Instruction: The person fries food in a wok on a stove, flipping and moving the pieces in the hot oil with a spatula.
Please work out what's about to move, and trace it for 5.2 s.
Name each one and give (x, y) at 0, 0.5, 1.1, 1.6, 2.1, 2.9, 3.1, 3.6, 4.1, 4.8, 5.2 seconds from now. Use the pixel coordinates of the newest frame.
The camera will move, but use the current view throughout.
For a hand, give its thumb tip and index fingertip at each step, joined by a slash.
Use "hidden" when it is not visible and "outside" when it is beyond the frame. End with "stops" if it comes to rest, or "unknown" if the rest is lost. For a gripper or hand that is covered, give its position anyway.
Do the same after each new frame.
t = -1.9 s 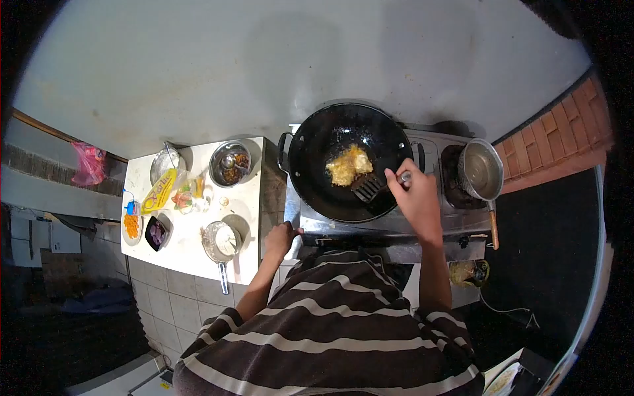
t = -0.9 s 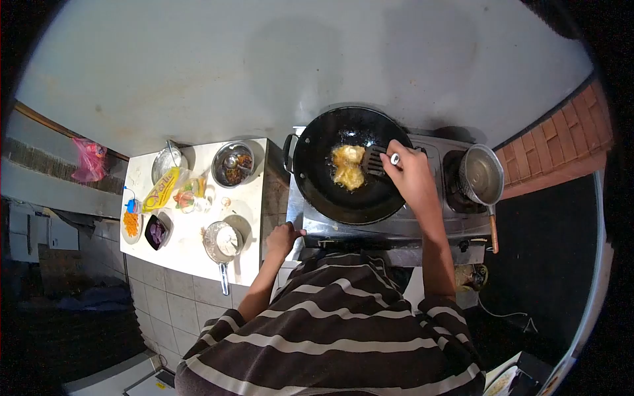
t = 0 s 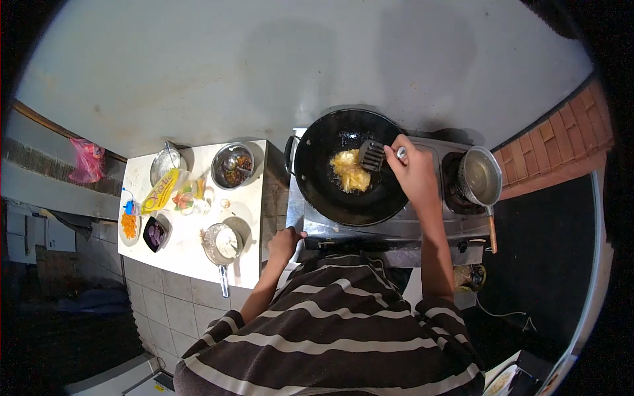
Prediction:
right hand: (389, 152)/(401, 154) (387, 149)/(399, 150) (390, 149)/(402, 151) (391, 151)/(402, 154) (392, 150)/(402, 150) (400, 145)/(407, 146) (405, 144)/(410, 146) (400, 145)/(406, 147) (403, 144)/(410, 146) (400, 144)/(407, 145) (398, 145)/(405, 146)

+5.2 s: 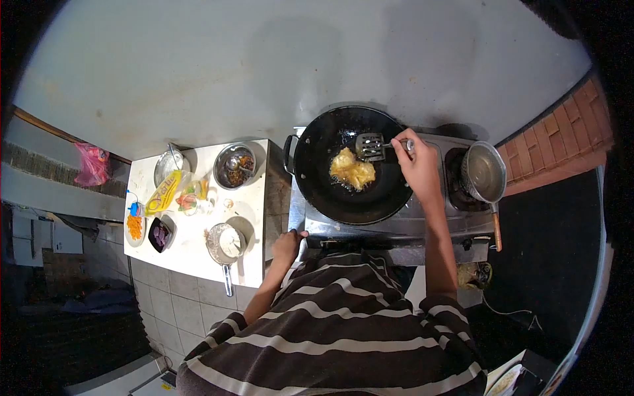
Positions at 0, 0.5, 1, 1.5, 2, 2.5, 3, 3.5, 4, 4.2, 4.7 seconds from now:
slotted metal spatula: (384, 146) (385, 145) (380, 144) (381, 138) (365, 138) (381, 122) (384, 129) (378, 148) (378, 159) (381, 162) (380, 165)
golden battered fritter: (343, 162) (343, 162) (343, 162) (343, 162) (338, 178) (342, 177) (342, 177) (337, 179) (330, 176) (335, 174) (341, 166)
right hand: (396, 142)/(403, 143) (397, 143)/(404, 143) (397, 143)/(402, 144) (396, 129)/(401, 128) (384, 121)/(385, 124) (394, 115)/(398, 115) (387, 118)/(393, 116) (393, 122)/(395, 126) (402, 139)/(402, 141) (409, 140)/(409, 144) (416, 169)/(414, 167)

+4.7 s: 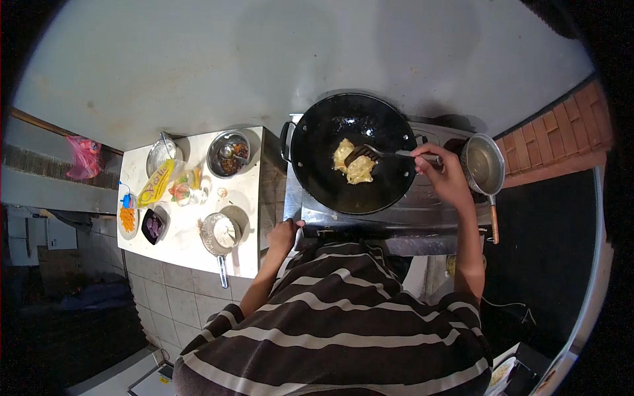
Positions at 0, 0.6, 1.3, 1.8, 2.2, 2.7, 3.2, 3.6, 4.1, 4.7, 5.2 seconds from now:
slotted metal spatula: (381, 153) (399, 159) (387, 163) (385, 114) (367, 120) (359, 126) (350, 127) (371, 138) (371, 149) (384, 151) (373, 139)
golden battered fritter: (343, 154) (345, 149) (345, 149) (345, 149) (341, 149) (334, 159) (330, 159) (343, 169) (341, 176) (340, 167) (340, 167)
right hand: (419, 159)/(417, 156) (435, 181)/(434, 173) (407, 178)/(408, 171) (403, 111)/(404, 107) (382, 98)/(382, 99) (381, 102)/(380, 105) (375, 109)/(374, 111) (393, 115)/(395, 119) (398, 124)/(398, 129) (424, 144)/(422, 145) (393, 143)/(395, 142)

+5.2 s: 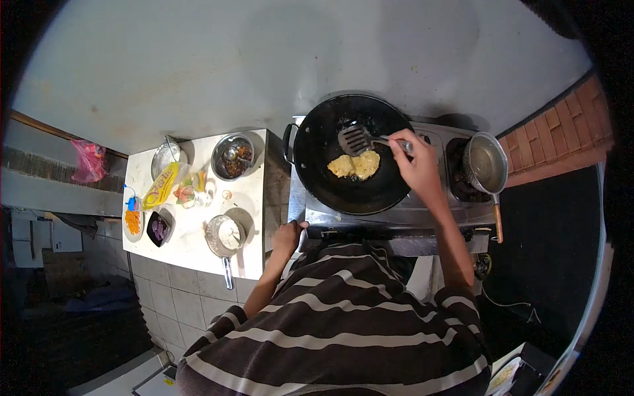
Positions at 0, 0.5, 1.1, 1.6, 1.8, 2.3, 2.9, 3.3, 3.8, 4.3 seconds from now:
slotted metal spatula: (374, 140) (369, 152) (378, 180) (367, 158) (372, 151) (379, 121) (374, 143) (400, 140) (400, 142) (368, 144)
golden battered fritter: (342, 166) (342, 166) (342, 166) (345, 135) (342, 142) (342, 142) (355, 178) (365, 170) (365, 170) (353, 172)
golden battered fritter: (366, 163) (366, 163) (366, 163) (367, 150) (364, 163) (364, 163) (368, 163) (357, 157) (357, 157) (366, 158)
right hand: (394, 143)/(396, 142) (397, 158)/(400, 157) (404, 148)/(413, 164) (394, 144)/(399, 157) (401, 143)/(404, 154) (403, 121)/(402, 119) (419, 132)/(414, 131) (450, 139)/(445, 136) (431, 141)/(430, 141) (401, 141)/(397, 140)

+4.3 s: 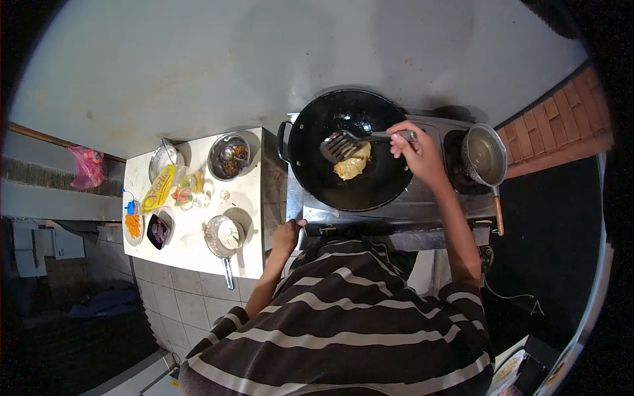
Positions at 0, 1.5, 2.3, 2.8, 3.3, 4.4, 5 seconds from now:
slotted metal spatula: (363, 140) (371, 133) (374, 141) (400, 141) (360, 121) (366, 143) (371, 145)
golden battered fritter: (361, 153) (360, 142) (360, 140) (341, 144) (341, 144) (341, 144) (355, 131)
right hand: (395, 135)/(392, 134) (392, 145)/(391, 138) (398, 152)/(397, 146) (413, 157)/(416, 148) (382, 139)/(382, 130) (387, 171)/(387, 160) (382, 180)/(384, 167)

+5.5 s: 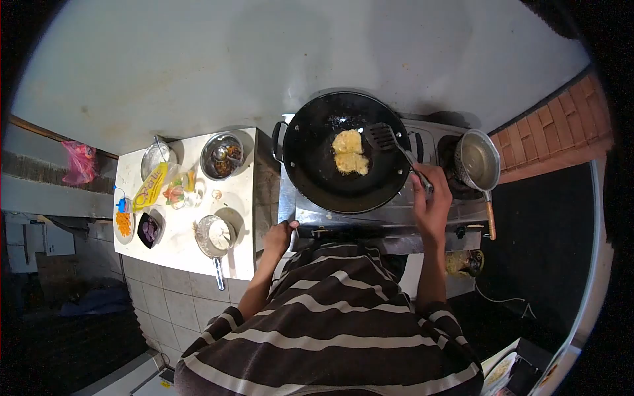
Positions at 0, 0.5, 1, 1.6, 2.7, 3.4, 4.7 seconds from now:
slotted metal spatula: (398, 148) (388, 174) (373, 179) (365, 177) (401, 167) (381, 192) (393, 183)
right hand: (416, 176)/(419, 167) (427, 178)/(426, 182) (394, 180)/(401, 188) (379, 194)/(383, 185) (429, 169)/(426, 166) (410, 205)/(407, 206) (443, 192)/(437, 203)

